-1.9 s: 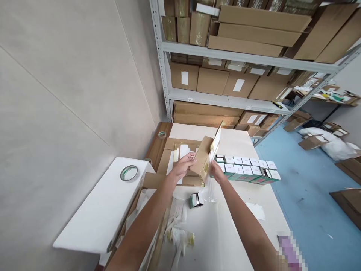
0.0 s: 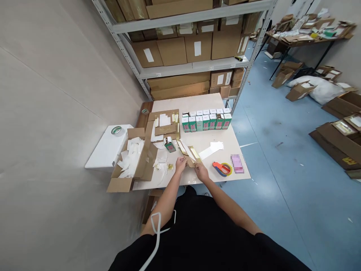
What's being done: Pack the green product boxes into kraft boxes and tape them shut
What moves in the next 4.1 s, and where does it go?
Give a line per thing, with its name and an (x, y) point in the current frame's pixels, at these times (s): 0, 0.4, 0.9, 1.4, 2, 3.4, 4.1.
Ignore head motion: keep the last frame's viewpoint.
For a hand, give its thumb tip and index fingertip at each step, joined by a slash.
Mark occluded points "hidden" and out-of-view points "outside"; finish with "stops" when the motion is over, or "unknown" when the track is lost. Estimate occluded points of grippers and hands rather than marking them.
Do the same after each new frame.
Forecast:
left hand: (188, 158)/(185, 158) (183, 150)/(179, 149) (177, 145)/(173, 143) (180, 157)/(176, 151) (180, 158)/(179, 153) (181, 159)/(178, 154) (181, 162)/(176, 156)
right hand: (194, 170)/(193, 163) (207, 163)/(206, 165) (207, 162)/(206, 163) (198, 163)/(199, 153) (200, 165)/(199, 161) (200, 163)/(205, 155) (178, 158)/(182, 159)

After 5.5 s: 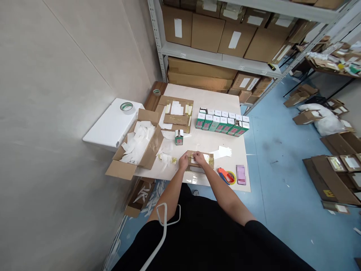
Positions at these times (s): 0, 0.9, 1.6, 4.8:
strip of old clear tape: (193, 157) (201, 157) (215, 162) (162, 155)
left hand: (187, 154)/(188, 151) (195, 152)/(196, 151) (191, 152)/(192, 156) unknown
right hand: (194, 153)/(194, 156) (204, 157)/(204, 158) (220, 163)/(222, 166) (159, 150)/(162, 146)

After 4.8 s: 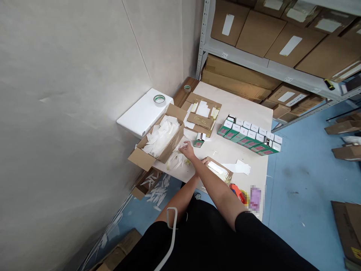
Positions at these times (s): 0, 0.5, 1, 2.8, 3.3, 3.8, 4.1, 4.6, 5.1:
orange and blue tape dispenser: (239, 194) (239, 194) (239, 194) (249, 190) (238, 182) (226, 173) (226, 173) (221, 170) (220, 168)
strip of old clear tape: (178, 153) (179, 152) (177, 168) stops
right hand: (178, 148)/(182, 146) (182, 149)/(185, 146) (205, 151)/(204, 150) (242, 194)/(245, 191) unknown

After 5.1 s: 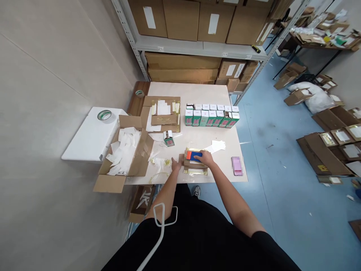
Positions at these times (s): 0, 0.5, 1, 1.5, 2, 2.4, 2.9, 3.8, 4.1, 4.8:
small kraft box: (196, 163) (196, 162) (197, 161) (198, 161) (199, 160) (199, 160) (199, 160) (199, 154) (196, 156) (199, 153)
orange and blue tape dispenser: (195, 156) (194, 156) (206, 157) (226, 161) (222, 162) (226, 163) (221, 172) stops
right hand: (194, 156)/(198, 155) (194, 157)/(199, 155) (208, 159)/(212, 156) (226, 162)/(229, 161) (222, 163)/(225, 161) (225, 164)/(228, 163) (218, 161)/(216, 160) (215, 153)/(211, 154) (207, 157)/(208, 156) (217, 160)/(215, 156)

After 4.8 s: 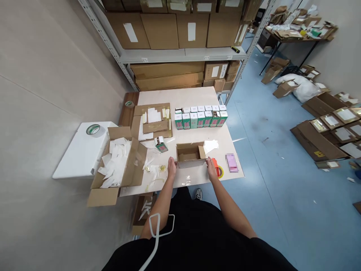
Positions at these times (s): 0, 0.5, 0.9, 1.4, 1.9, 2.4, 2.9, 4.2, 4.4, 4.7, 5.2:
small kraft box: (190, 155) (187, 156) (190, 162) (180, 160) (153, 184) (138, 199) (137, 203) (182, 159) (185, 156) (185, 151) (185, 152)
white padding piece: hidden hidden hidden hidden hidden hidden (112, 186) (184, 160) (187, 159) (185, 153) (180, 152)
left hand: (172, 158)/(171, 156) (188, 163)/(184, 157) (188, 172)/(188, 170) (178, 173)/(176, 173) (162, 194)/(160, 194) (150, 209)/(147, 208) (149, 210)/(148, 209) (183, 172)/(182, 171) (185, 169)/(184, 169) (183, 163)/(183, 162) (182, 163)/(183, 157)
right hand: (209, 159)/(208, 156) (195, 159)/(193, 154) (197, 167)/(194, 160) (198, 161)/(198, 155) (166, 175)/(165, 164) (129, 178)/(123, 178) (129, 184)/(128, 177) (190, 163)/(184, 161) (195, 162)/(189, 161) (202, 155)/(200, 147) (194, 154)/(196, 146)

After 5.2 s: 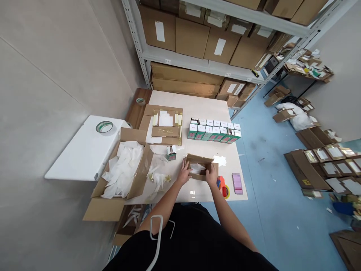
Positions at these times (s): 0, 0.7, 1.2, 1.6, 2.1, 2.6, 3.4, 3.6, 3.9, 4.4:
small kraft box: (199, 168) (198, 171) (198, 171) (198, 171) (201, 171) (202, 170) (206, 172) (200, 175) (186, 182) (160, 196)
green product box: (171, 153) (168, 156) (167, 156) (183, 158) (200, 169) (201, 171) (202, 173) (196, 178) (185, 186) (163, 196)
left hand: (191, 177)/(193, 171) (166, 152)/(162, 147) (161, 153)/(157, 145) (171, 156)/(169, 149) (194, 166)/(189, 158) (195, 176)/(195, 176) (201, 183)/(201, 182) (193, 187)/(194, 187) (184, 199)/(184, 197) (163, 211)/(164, 211)
right hand: (207, 170)/(208, 162) (171, 152)/(170, 149) (172, 154)/(171, 153) unknown

